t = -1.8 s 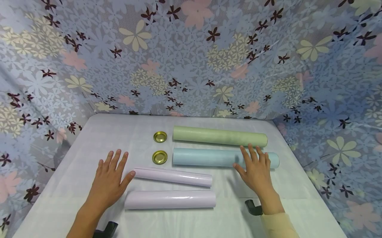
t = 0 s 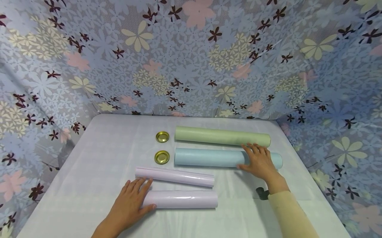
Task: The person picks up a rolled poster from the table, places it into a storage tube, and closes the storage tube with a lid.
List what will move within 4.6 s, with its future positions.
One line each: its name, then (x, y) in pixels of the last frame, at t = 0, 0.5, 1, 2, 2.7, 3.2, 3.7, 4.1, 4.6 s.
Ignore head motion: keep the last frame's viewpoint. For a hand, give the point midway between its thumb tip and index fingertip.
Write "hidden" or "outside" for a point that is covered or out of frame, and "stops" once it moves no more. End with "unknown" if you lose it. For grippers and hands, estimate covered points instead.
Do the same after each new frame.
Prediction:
wider rolled white poster: (173, 199) (173, 199) (173, 199) (174, 200) (174, 200) (173, 199) (171, 194) (163, 184) (148, 168)
light blue storage tube: (228, 158) (228, 158) (228, 158) (229, 158) (228, 157) (229, 155) (231, 154) (234, 154) (239, 153)
left hand: (159, 192) (159, 197) (158, 198) (158, 199) (157, 199) (156, 198) (152, 194) (144, 186) (128, 174)
right hand: (244, 155) (248, 157) (250, 158) (249, 158) (250, 158) (250, 157) (253, 156) (256, 155) (261, 155)

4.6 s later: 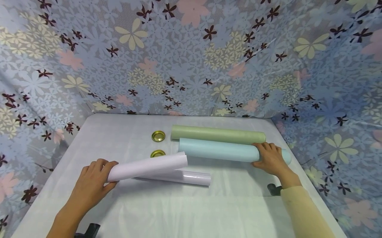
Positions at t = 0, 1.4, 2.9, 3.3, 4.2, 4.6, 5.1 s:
wider rolled white poster: (143, 168) (131, 153) (133, 151) (135, 151) (138, 151) (140, 152) (143, 152)
left hand: (123, 174) (110, 159) (114, 155) (116, 155) (117, 155) (120, 155) (124, 154)
right hand: (256, 153) (265, 151) unknown

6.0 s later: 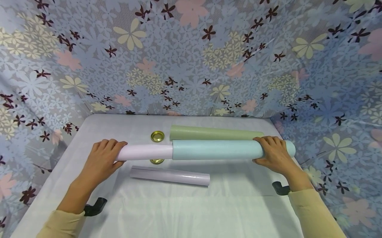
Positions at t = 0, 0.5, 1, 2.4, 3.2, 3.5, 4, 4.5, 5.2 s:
wider rolled white poster: (147, 152) (151, 152) (153, 151) (154, 150) (155, 152) (155, 152) (153, 151) (150, 148) (150, 148)
light blue storage tube: (234, 149) (233, 149) (231, 149) (223, 148) (222, 149) (222, 150) (223, 149) (226, 148) (227, 148)
left hand: (131, 153) (138, 152) (144, 151) (158, 150) (162, 151) (163, 151) (160, 151) (146, 147) (143, 148)
right hand: (258, 149) (257, 149) (254, 149) (247, 148) unknown

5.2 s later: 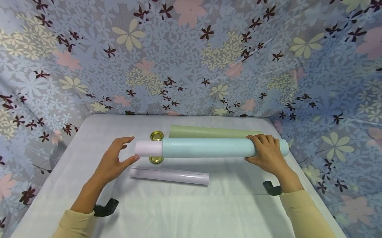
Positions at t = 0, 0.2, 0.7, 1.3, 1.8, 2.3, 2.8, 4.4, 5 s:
left hand: (142, 148) (143, 148) (145, 149) (146, 149) (150, 148) (156, 148) (162, 149) (166, 150) (159, 145)

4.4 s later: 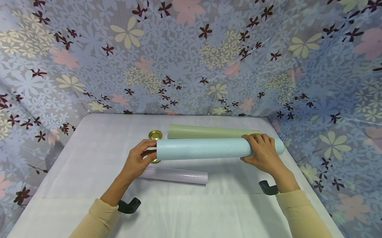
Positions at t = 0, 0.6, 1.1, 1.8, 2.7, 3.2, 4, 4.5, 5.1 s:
round gold metal lid: (155, 161) (155, 161) (155, 161) (155, 161) (156, 155) (155, 155) (153, 155) (153, 153) (152, 149)
left hand: (165, 149) (157, 144) (154, 141) (161, 148) (164, 155) (163, 155) (162, 155) (162, 154) (162, 150)

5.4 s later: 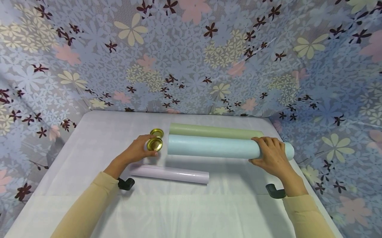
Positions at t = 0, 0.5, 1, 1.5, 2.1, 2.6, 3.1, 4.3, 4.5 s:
round gold metal lid: (155, 144) (152, 139) (149, 136) (151, 138) (155, 140) (158, 141) (161, 141) (163, 143) (164, 145)
left hand: (162, 145) (160, 139) (158, 136) (159, 138) (163, 139) (165, 141) (166, 141) (171, 144) (172, 145)

